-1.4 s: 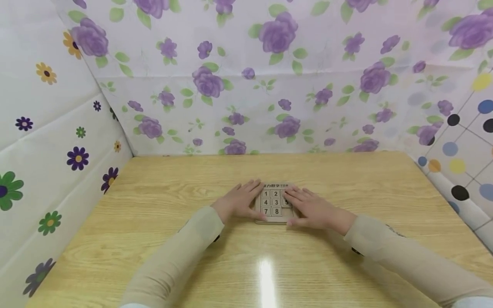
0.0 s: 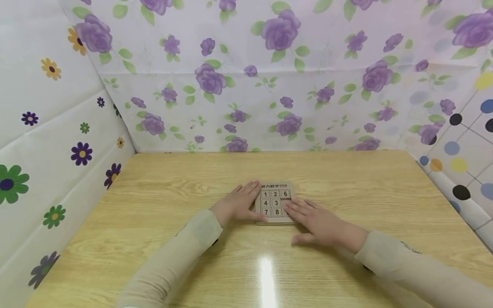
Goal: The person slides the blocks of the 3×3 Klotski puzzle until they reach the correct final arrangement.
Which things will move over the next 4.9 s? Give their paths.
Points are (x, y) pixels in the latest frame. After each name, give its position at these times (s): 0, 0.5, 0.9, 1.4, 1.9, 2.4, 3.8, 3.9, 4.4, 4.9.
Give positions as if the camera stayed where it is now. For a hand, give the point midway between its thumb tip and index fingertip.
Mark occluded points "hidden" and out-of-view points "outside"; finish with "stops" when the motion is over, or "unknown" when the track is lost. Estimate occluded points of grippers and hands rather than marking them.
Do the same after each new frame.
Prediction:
right hand: (284, 220) (282, 205) (281, 205) (283, 211) (284, 213) (274, 203) (266, 202) (262, 203) (263, 204) (270, 205)

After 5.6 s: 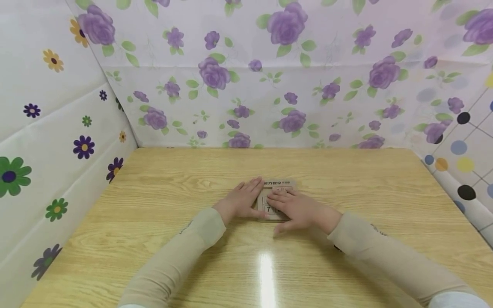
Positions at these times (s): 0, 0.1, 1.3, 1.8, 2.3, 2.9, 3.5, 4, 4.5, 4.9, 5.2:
wooden tile number 5: hidden hidden hidden hidden hidden hidden hidden hidden (290, 209) (283, 209) (279, 209)
right hand: (267, 212) (266, 211) (275, 216) (272, 224) (270, 215) (280, 216) (273, 221) (279, 216) (292, 217) (286, 218) (282, 219)

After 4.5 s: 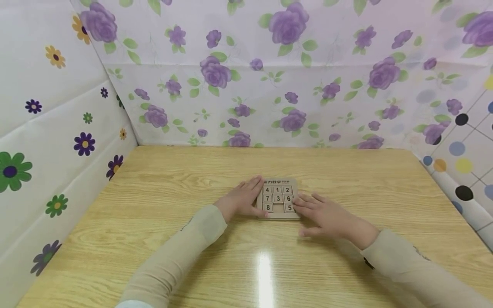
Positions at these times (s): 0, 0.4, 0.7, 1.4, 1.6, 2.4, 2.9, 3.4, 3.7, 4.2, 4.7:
wooden tile number 3: (278, 198) (278, 198) (278, 198) (278, 198) (278, 198) (279, 199) (284, 198) (288, 198) stops
wooden tile number 5: (290, 208) (283, 208) (279, 208) (279, 208) (279, 208) (279, 208) (279, 208) (279, 208) (279, 207) (278, 203) (278, 201)
right hand: (292, 215) (285, 217) (281, 217) (287, 213) (288, 216) (278, 212) (280, 211) (285, 212) (281, 221) (278, 219) unknown

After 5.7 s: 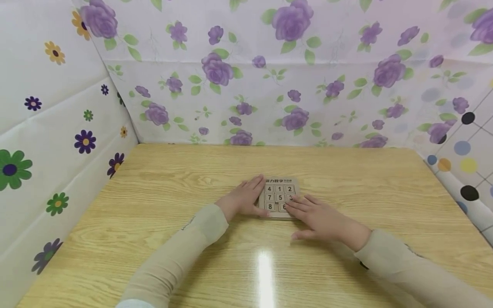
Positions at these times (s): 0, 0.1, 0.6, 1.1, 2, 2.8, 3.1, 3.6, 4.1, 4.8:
wooden tile number 1: (280, 189) (280, 189) (280, 189) (280, 189) (280, 189) (280, 189) (280, 189) (280, 189) (280, 189) (291, 189)
wooden tile number 3: (290, 197) (290, 197) (291, 197) (291, 202) (292, 207) stops
right hand: (285, 218) (282, 219) (285, 210) (288, 214) (292, 206) unknown

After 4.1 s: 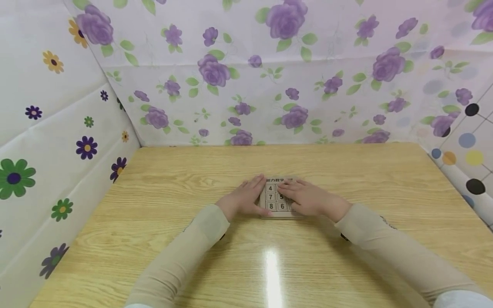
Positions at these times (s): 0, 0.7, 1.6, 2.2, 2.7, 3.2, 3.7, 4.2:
wooden tile number 1: (280, 188) (291, 188) hidden hidden (291, 188) stops
wooden tile number 4: (270, 188) (270, 188) (272, 188) (281, 188) stops
right hand: (280, 193) (290, 191) (272, 194) (283, 193) (276, 204) (273, 201) (273, 198) (275, 211)

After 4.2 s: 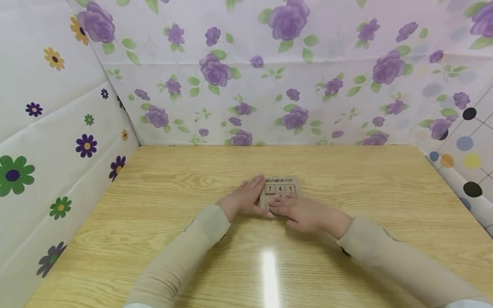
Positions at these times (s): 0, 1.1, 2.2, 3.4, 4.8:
wooden tile number 6: hidden (281, 207) (271, 207) stops
right hand: (275, 211) (283, 209) (278, 212) (282, 212) (292, 208)

